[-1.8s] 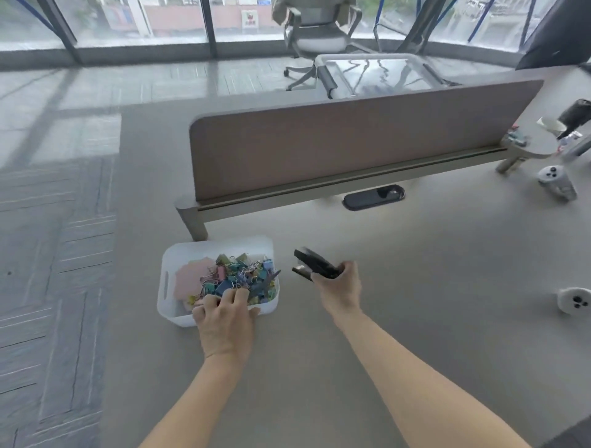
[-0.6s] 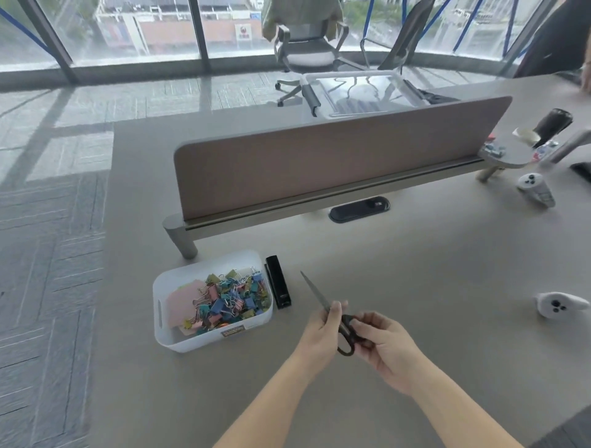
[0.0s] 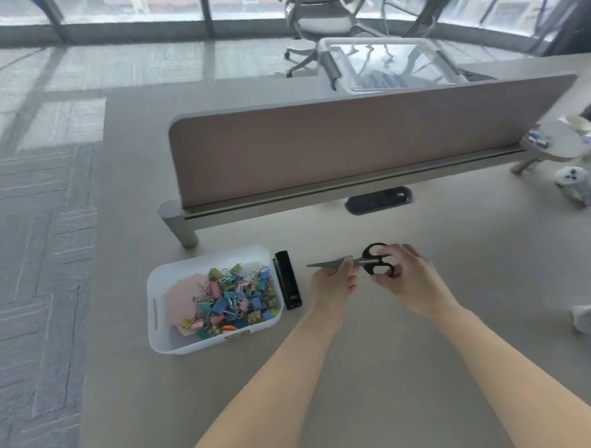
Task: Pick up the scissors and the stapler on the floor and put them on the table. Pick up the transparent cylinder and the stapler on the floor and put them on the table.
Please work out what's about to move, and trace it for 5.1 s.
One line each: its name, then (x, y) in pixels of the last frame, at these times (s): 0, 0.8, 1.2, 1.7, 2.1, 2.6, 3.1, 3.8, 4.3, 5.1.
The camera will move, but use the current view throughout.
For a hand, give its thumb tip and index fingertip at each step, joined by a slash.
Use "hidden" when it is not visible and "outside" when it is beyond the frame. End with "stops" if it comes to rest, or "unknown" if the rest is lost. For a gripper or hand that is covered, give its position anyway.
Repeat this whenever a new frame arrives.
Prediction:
black-handled scissors: (356, 262) (310, 224) (314, 228) stops
left hand: (352, 259)/(360, 263) (359, 339)/(340, 281) (360, 339)/(341, 281) (409, 350)/(385, 324) outside outside outside outside outside outside
right hand: (375, 279)/(376, 254) (329, 222)/(325, 216) (337, 227)/(329, 217) (464, 298)/(455, 292) outside outside outside outside (353, 434)/(355, 406) (356, 445)/(352, 424)

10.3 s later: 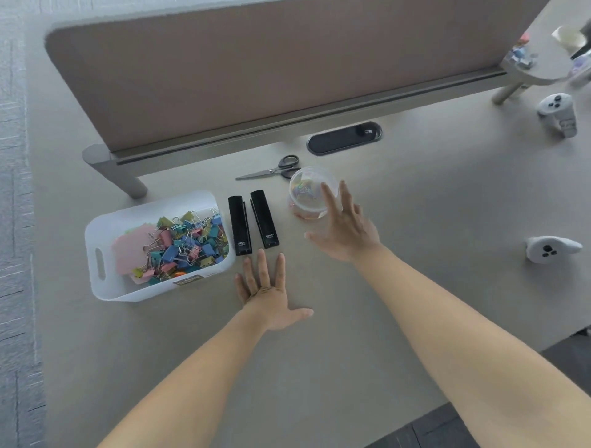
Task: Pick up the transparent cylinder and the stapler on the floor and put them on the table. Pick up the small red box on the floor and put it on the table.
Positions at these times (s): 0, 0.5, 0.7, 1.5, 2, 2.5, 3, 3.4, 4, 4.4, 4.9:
small red and white box: hidden hidden (340, 352) (340, 352) (340, 352) (340, 352) (343, 349) (347, 355) (371, 386) hidden hidden
small red and white box: hidden (360, 361) (360, 361) (360, 361) (358, 362) (357, 364) (373, 376) (386, 387) (407, 405) (396, 433) (389, 435)
small red and white box: hidden (408, 362) (408, 362) (408, 362) (408, 362) (408, 362) (409, 360) (408, 359) (409, 398) (398, 428) (389, 431)
left hand: (312, 309)/(277, 254) (391, 399)/(372, 372) outside (348, 382)/(343, 379) (312, 366)/(304, 354) (331, 356)/(333, 349) (344, 355)/(342, 343) (346, 359)/(348, 353) (369, 391)/(371, 384) (382, 405)/(381, 388) (379, 402)/(381, 388)
right hand: (308, 233)/(323, 186) (423, 356)/(416, 353) outside (382, 396)/(380, 396) (351, 348)/(354, 344) (360, 361)/(362, 356) (406, 360)/(412, 362) (401, 359)/(412, 363) (415, 395)/(412, 395) (397, 416)/(397, 416) (388, 414)/(388, 417)

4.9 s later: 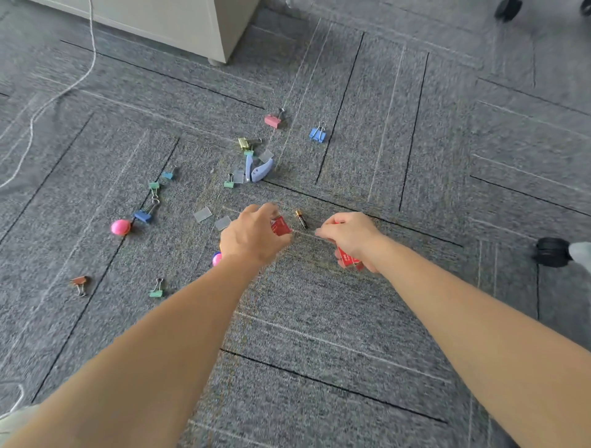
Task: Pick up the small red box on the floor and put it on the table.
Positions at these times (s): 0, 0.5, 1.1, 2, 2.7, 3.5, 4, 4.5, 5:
small red and white box: (351, 260) (477, 122) hidden hidden hidden hidden hidden hidden hidden
small red and white box: (344, 256) (389, 41) hidden hidden hidden hidden hidden hidden hidden
white eraser with red sleeve: (280, 225) (133, 127) hidden hidden hidden hidden hidden hidden hidden
left hand: (292, 235)/(275, 215) (168, 144)/(123, 93) unknown
right hand: (316, 232)/(320, 237) (383, 50)/(379, 71) unknown

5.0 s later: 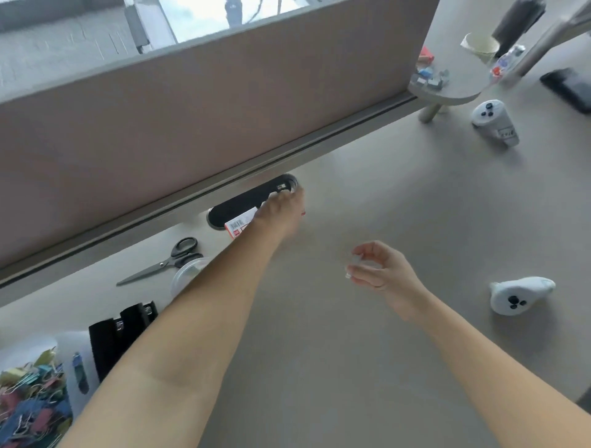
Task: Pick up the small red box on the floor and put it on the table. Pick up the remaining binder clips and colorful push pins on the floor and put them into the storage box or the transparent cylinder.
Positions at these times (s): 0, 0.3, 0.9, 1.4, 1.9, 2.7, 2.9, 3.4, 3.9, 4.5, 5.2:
small red and white box: (285, 239) (290, 212) (282, 211) (282, 205) (283, 206) (282, 208) (280, 212) (280, 212) (280, 212) hidden hidden
small red and white box: (240, 224) (246, 223) (258, 222) hidden hidden hidden (242, 227) (242, 227) (242, 227) hidden hidden
white eraser with red sleeve: (356, 269) (351, 278) (292, 230) (295, 231) (302, 213) (302, 196) (305, 198) (305, 198) (305, 198) hidden hidden
light blue staple remover: (398, 435) (398, 435) (398, 435) (398, 435) (398, 435) (398, 435) (398, 435) (398, 435) (398, 435) (398, 435) (392, 423)
left hand: (289, 212)/(294, 191) (275, 223)/(271, 191) (250, 232)/(248, 214) (283, 219)/(266, 198) (277, 217)/(274, 197) (280, 223)/(264, 206) (288, 234)/(272, 218) outside outside outside (378, 412)/(377, 407)
right hand: (347, 271)/(352, 257) (343, 281)/(347, 268) (294, 223)/(287, 217) (293, 220)/(293, 221) (295, 214)/(299, 212) (307, 209)/(308, 190) (341, 238)/(336, 226) outside/(527, 443) outside outside (396, 427)/(397, 422)

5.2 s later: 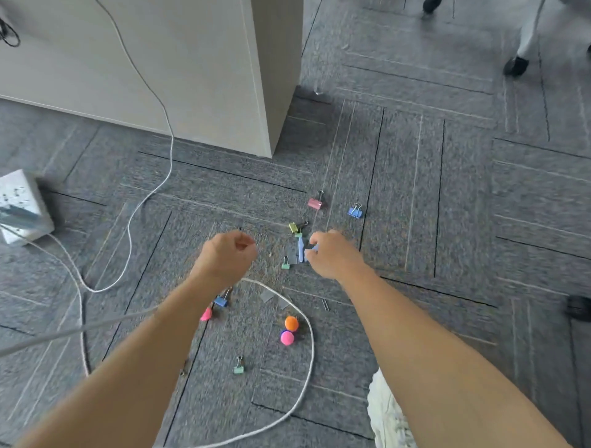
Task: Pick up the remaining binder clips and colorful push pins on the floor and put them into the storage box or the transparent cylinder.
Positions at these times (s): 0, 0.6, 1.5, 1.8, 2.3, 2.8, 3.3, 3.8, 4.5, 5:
light blue staple remover: (304, 249) (314, 234) (278, 243) (258, 249) (236, 273) (226, 279) (219, 294) (212, 294) (217, 292) (208, 294)
large blue binder clip: (356, 212) (356, 212) (355, 220) (312, 212) (302, 229) (293, 247) (315, 238) (339, 228) (312, 242) (308, 242)
pink binder clip: (315, 203) (315, 203) (315, 203) (315, 203) (290, 213) (291, 225) (307, 227) (324, 229) hidden hidden
yellow binder clip: (294, 227) (294, 227) (294, 227) (294, 227) (290, 237) (287, 247) hidden hidden hidden hidden
small green binder clip: (297, 235) (297, 235) (297, 235) (297, 235) hidden hidden hidden (333, 223) hidden hidden
small green binder clip: (285, 265) (285, 265) (285, 265) (285, 265) (285, 265) (285, 265) (285, 265) (285, 265) (301, 249) (298, 252)
left hand: (254, 245)/(254, 242) (314, 218)/(323, 236) (293, 235)/(280, 242) (272, 241)/(265, 243) (250, 265)/(246, 268) (239, 273)/(238, 277) (235, 288)/(233, 290) (228, 289)/(229, 290) (233, 289)/(234, 290) (225, 291)/(226, 291)
right hand: (310, 248)/(312, 243) (307, 245)/(310, 226) (352, 219)/(354, 221) (316, 205)/(317, 205) (273, 254)/(278, 228) (273, 254)/(277, 220) (281, 253)/(286, 254) (329, 215)/(325, 213) (308, 246)/(306, 237) (305, 247)/(307, 243)

